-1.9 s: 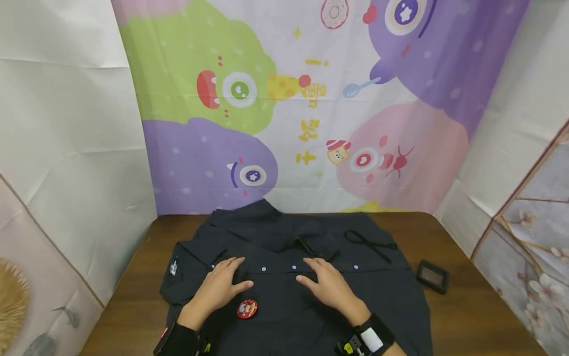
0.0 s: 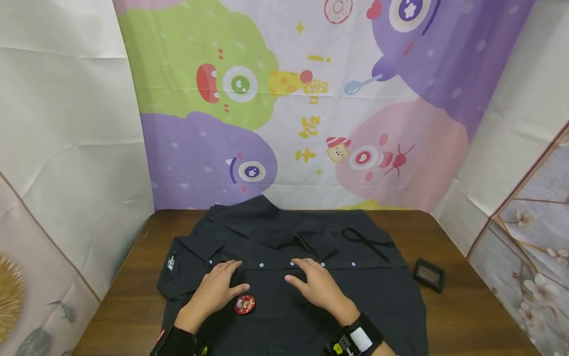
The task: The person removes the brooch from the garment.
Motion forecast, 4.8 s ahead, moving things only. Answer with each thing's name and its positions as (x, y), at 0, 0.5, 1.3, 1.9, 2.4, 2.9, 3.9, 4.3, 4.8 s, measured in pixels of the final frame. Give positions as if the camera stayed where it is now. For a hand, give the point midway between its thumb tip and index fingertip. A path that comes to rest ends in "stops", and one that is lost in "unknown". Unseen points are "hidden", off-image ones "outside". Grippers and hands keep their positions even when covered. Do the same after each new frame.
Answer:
left hand: (245, 269) (246, 272) (242, 273) (242, 275) (242, 278) (241, 283) (238, 286) stops
right hand: (285, 263) (283, 265) (277, 268) (273, 270) (270, 271) (268, 272) (262, 273) (259, 278) (257, 280)

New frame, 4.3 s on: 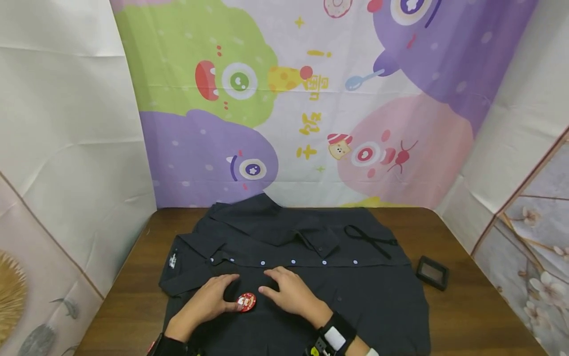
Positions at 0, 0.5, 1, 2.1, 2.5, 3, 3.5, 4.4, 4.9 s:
left hand: (241, 287) (241, 287) (243, 288) (237, 294) (237, 295) (237, 296) stops
right hand: (261, 275) (258, 278) (255, 281) (248, 286) (246, 288) (243, 292) (242, 295) stops

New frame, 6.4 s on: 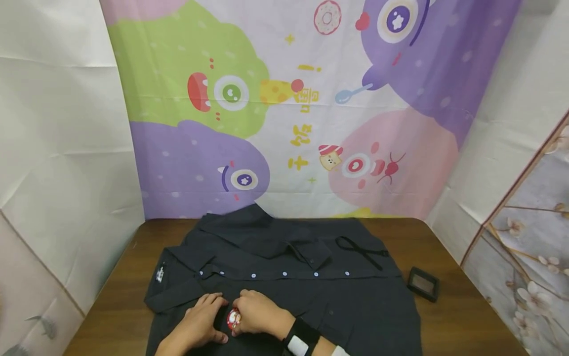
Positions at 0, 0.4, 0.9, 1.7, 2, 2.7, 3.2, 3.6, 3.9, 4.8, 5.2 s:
round red brooch: (235, 318) (237, 316) (239, 316) (239, 315) (239, 314) (239, 313) (240, 312) (242, 310) (242, 310) (244, 307) (245, 307)
right hand: (234, 316) (236, 314) (237, 312) (236, 310) (236, 310) (236, 309) (236, 308) (237, 306) (237, 306) (240, 304) (241, 303)

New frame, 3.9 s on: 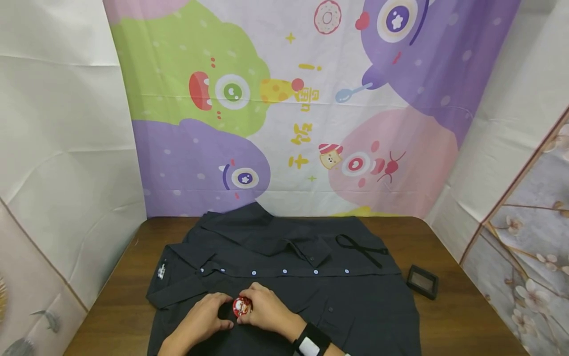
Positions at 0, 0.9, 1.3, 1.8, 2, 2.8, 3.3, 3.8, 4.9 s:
left hand: (233, 307) (233, 307) (233, 308) (235, 307) (235, 306) (237, 298) (240, 294) stops

